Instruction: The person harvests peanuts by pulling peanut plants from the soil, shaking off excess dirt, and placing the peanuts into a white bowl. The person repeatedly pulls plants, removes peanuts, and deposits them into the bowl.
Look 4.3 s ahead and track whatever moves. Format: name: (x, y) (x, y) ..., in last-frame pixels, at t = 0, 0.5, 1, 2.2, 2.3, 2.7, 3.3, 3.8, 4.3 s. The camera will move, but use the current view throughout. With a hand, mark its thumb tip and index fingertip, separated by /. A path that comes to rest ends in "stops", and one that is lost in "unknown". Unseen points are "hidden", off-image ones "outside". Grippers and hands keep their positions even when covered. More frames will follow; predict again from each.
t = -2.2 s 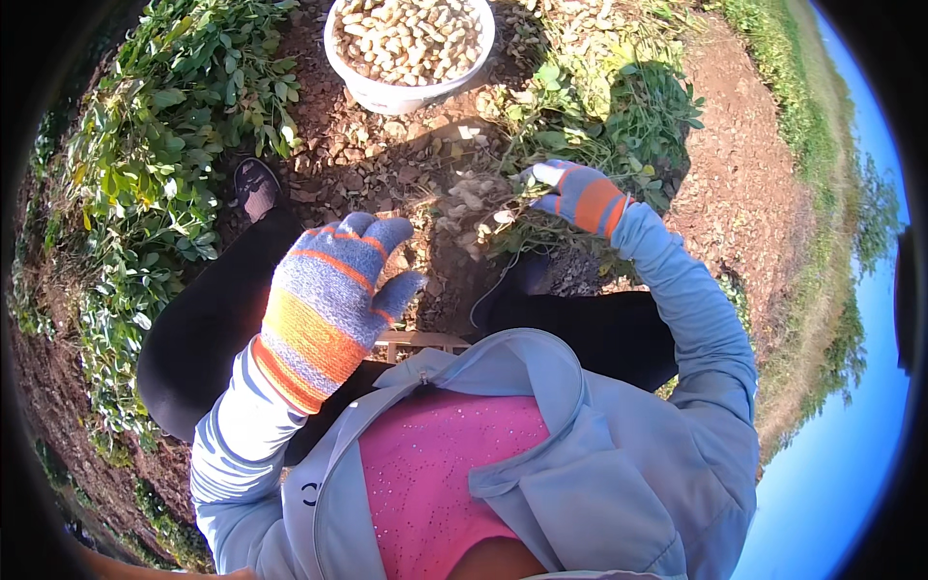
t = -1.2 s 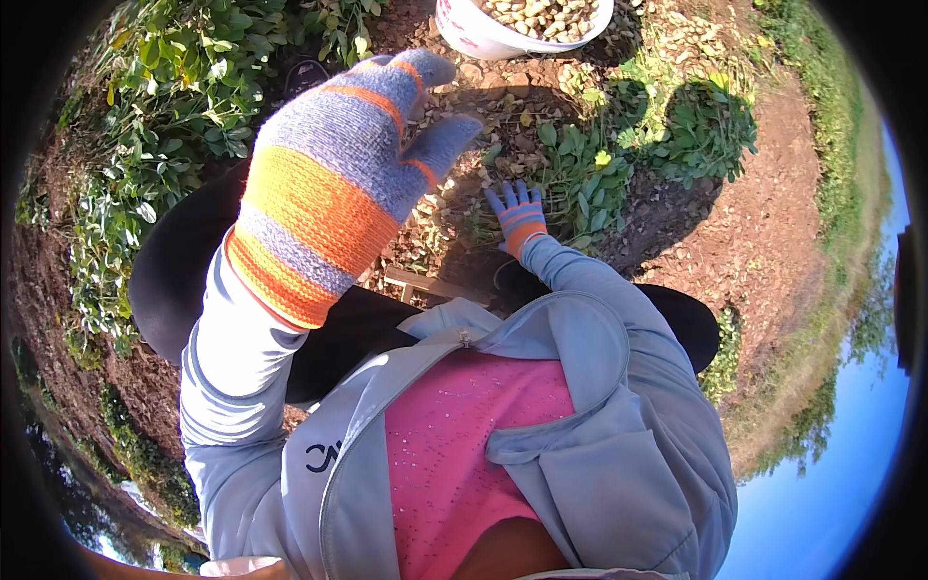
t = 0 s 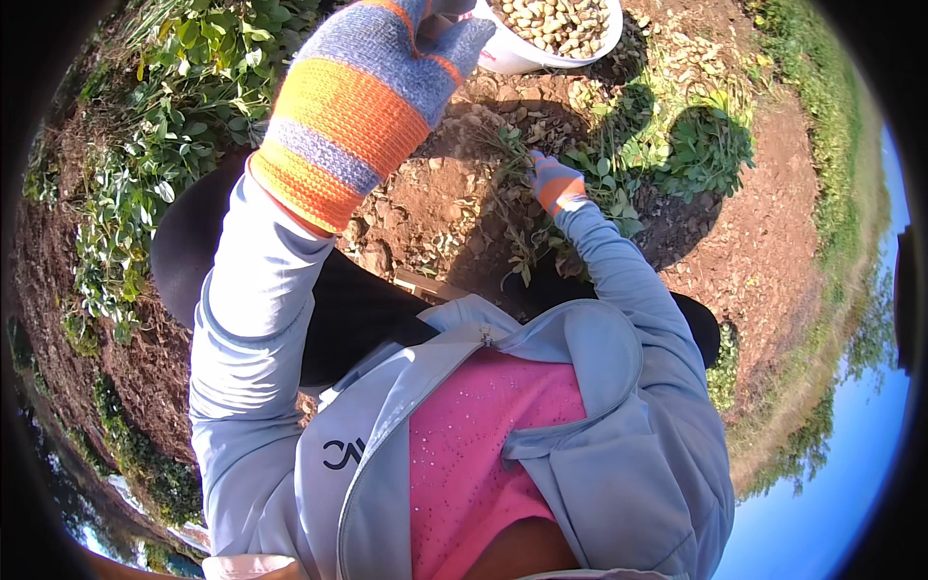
uprooted peanut plant: (522, 181) (579, 202) (559, 221) (555, 222) (556, 224) (512, 204) (540, 215) (550, 180) (537, 181)
left hand: (492, 26)/(471, 1) (516, 152)/(481, 142) (517, 119)/(536, 130) (536, 141)/(533, 155) (551, 143)/(540, 157) (528, 114)/(519, 107) (494, 94)/(504, 90) (536, 120)/(520, 99) (515, 100)/(516, 94)
right hand: (534, 177)/(537, 157) (576, 165)/(585, 159) (571, 184)/(562, 182) (524, 183)/(521, 177) (520, 188)/(513, 172) (452, 191)/(499, 160) (600, 138)/(588, 129) (579, 76)/(567, 71) (567, 83)/(573, 57)

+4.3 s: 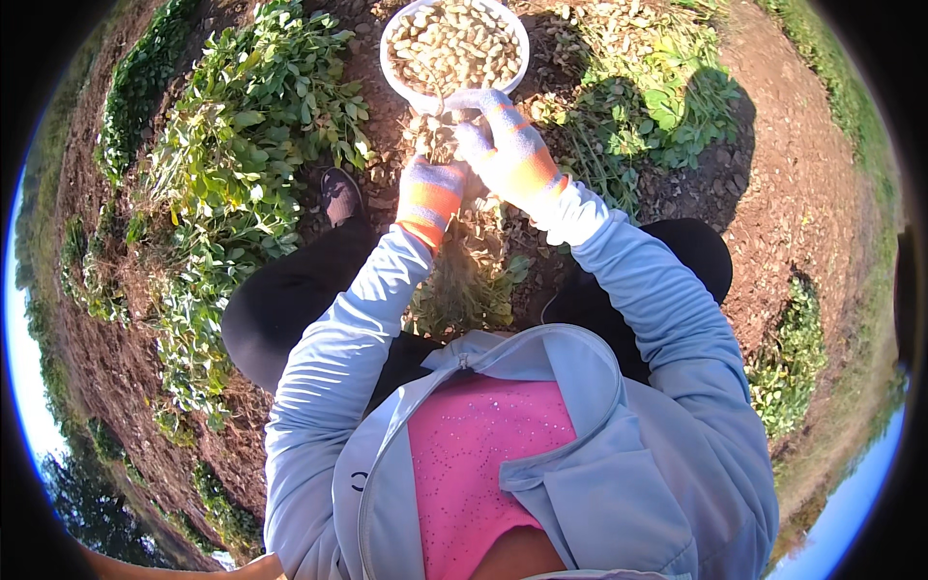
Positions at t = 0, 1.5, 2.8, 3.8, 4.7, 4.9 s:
uprooted peanut plant: (457, 232) (466, 224) (466, 215) (454, 215) (464, 215) (455, 218)
left hand: (456, 159)/(458, 152) (452, 168)/(463, 157) (488, 199)/(493, 185) (440, 164)/(446, 150) (453, 150)/(465, 161) (453, 177)/(460, 146)
right hand: (465, 132)/(456, 108) (490, 40)/(502, 12) (452, 135)/(437, 124) (452, 73)/(432, 72) (434, 116)/(426, 109) (443, 111)/(428, 108)

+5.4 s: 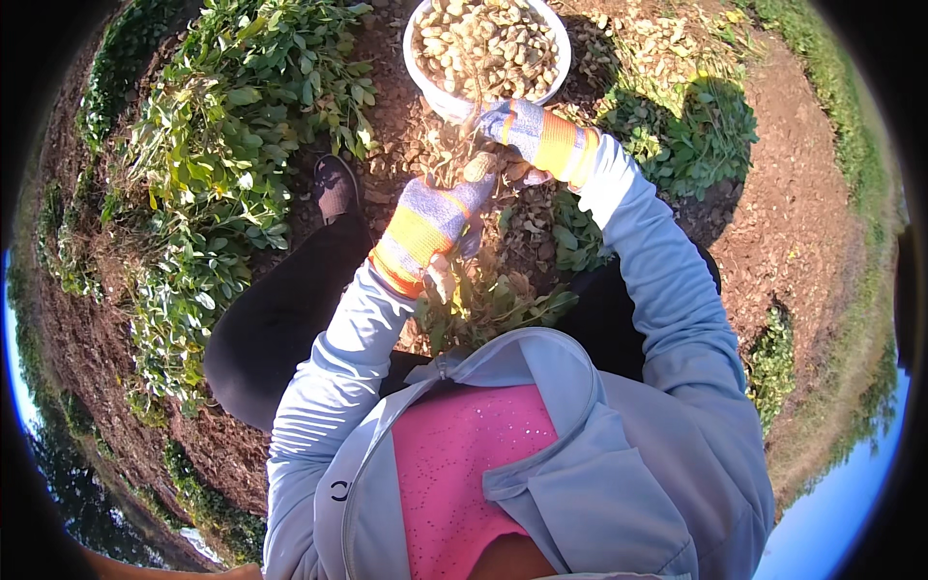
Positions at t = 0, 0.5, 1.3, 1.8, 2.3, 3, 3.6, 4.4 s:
uprooted peanut plant: (467, 239) (456, 238) (437, 242) (449, 236) (461, 239) (461, 223) (431, 257) (463, 214)
left hand: (479, 189)/(480, 185) (467, 222)/(491, 181) (448, 227)/(474, 191) (458, 207)/(458, 166) (459, 167)/(478, 167) (453, 168)/(464, 158) (479, 215)/(476, 200) (411, 113)/(457, 110)
right hand: (483, 128)/(469, 130) (496, 160)/(473, 151) (483, 156)/(468, 155) (463, 120)/(452, 115) (542, 19)/(537, 0) (494, 190)/(499, 128) (535, 196)/(534, 210) (463, 222)/(484, 212)

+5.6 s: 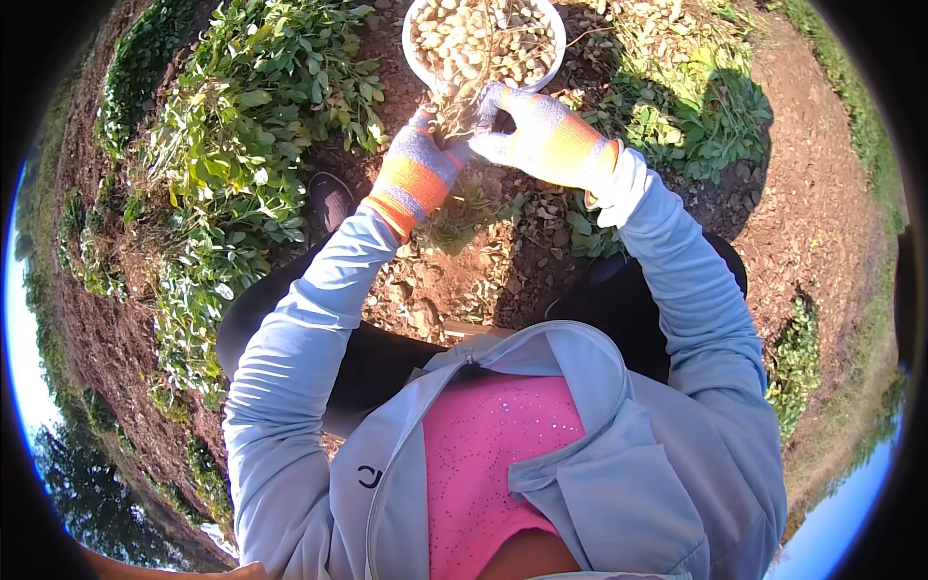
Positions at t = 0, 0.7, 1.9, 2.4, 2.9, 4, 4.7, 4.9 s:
uprooted peanut plant: (457, 167) (467, 216) (447, 216) (440, 217) (414, 228) (414, 219) (439, 210) (471, 200)
left hand: (477, 146)/(469, 109) (457, 113)/(460, 136) (454, 160)/(457, 155) (442, 175)/(450, 129) (395, 116)/(416, 131) (406, 99)/(421, 128) (389, 99)/(402, 107) (462, 133)/(443, 94)
right hand: (478, 138)/(487, 124) (470, 143)/(478, 125) (504, 152)/(492, 135) (502, 167)/(491, 171) (562, 111)/(552, 136) (556, 48)/(544, 46) (447, 193)/(469, 165) (460, 171)/(483, 136)

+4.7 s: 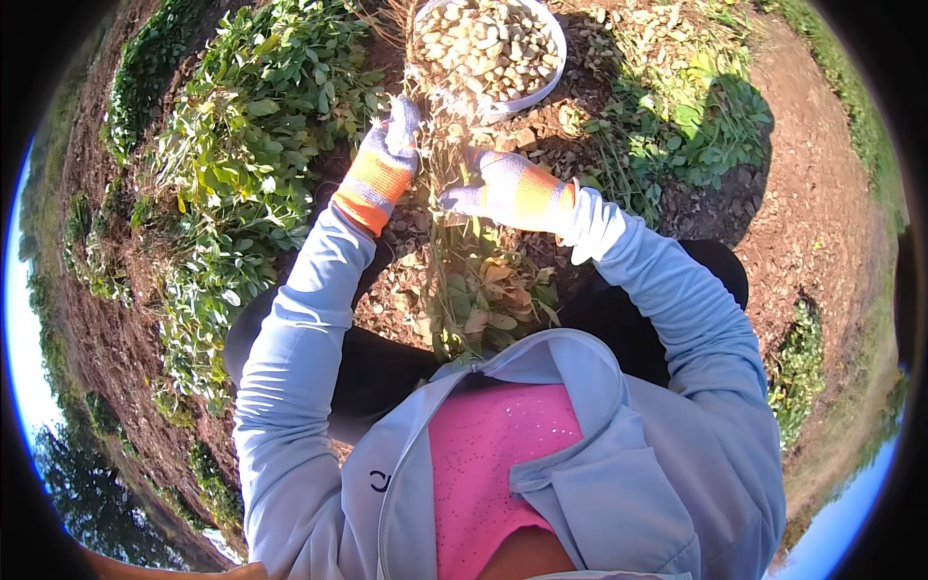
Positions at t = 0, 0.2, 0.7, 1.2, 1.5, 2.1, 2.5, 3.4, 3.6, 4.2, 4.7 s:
uprooted peanut plant: (450, 217) (481, 209) (455, 209) (443, 216) (435, 224) (433, 227) (444, 221) (105, 122) (144, 100) hidden hidden
uprooted peanut plant: (616, 167) (616, 167) (616, 167) (616, 167) (616, 167) (616, 167) (616, 167) (616, 167) (616, 167) (616, 167) (635, 191)
left hand: (404, 108)/(416, 116) (474, 142)/(456, 104) (437, 130)/(465, 135) (446, 127)/(471, 152) (447, 140)/(453, 173) (451, 144)/(453, 186) (428, 148)/(501, 156) (110, 101)/(85, 87) (152, 135)/(140, 102) (461, 235)/(451, 198) (468, 245)/(461, 210)
right hand: (458, 201)/(480, 174) (471, 180)/(493, 146) (514, 115)/(506, 103) (492, 123)/(491, 107) (538, 85)/(533, 109) (503, 137)/(500, 115) (552, 81)/(528, 82) (607, 89)/(594, 88) (623, 109)/(625, 101) (590, 147)/(614, 101) (630, 168)/(641, 142)

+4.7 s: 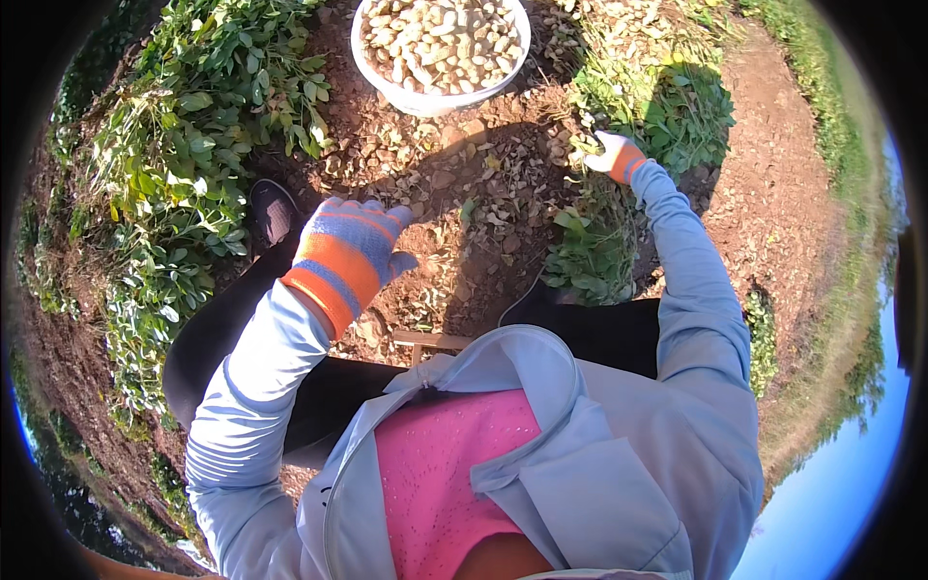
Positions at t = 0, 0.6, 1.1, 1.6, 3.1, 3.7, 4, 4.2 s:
uprooted peanut plant: (592, 196) (338, 543) (339, 397) (402, 301) (466, 301) (413, 266) (429, 268) (400, 242)
left hand: (405, 258)/(396, 218) (484, 251)/(462, 230) (438, 186)/(440, 175) (417, 172)/(418, 153) (452, 214)/(440, 186) (384, 153)/(394, 157) (404, 159)/(406, 161) (371, 151)/(382, 151)
right hand: (581, 159)/(593, 132) (497, 177)/(491, 147) (434, 216)/(430, 178) (441, 220)/(459, 210) (457, 184)/(458, 167) (411, 226)/(432, 189) (428, 178)/(437, 163) (428, 213)/(432, 206)

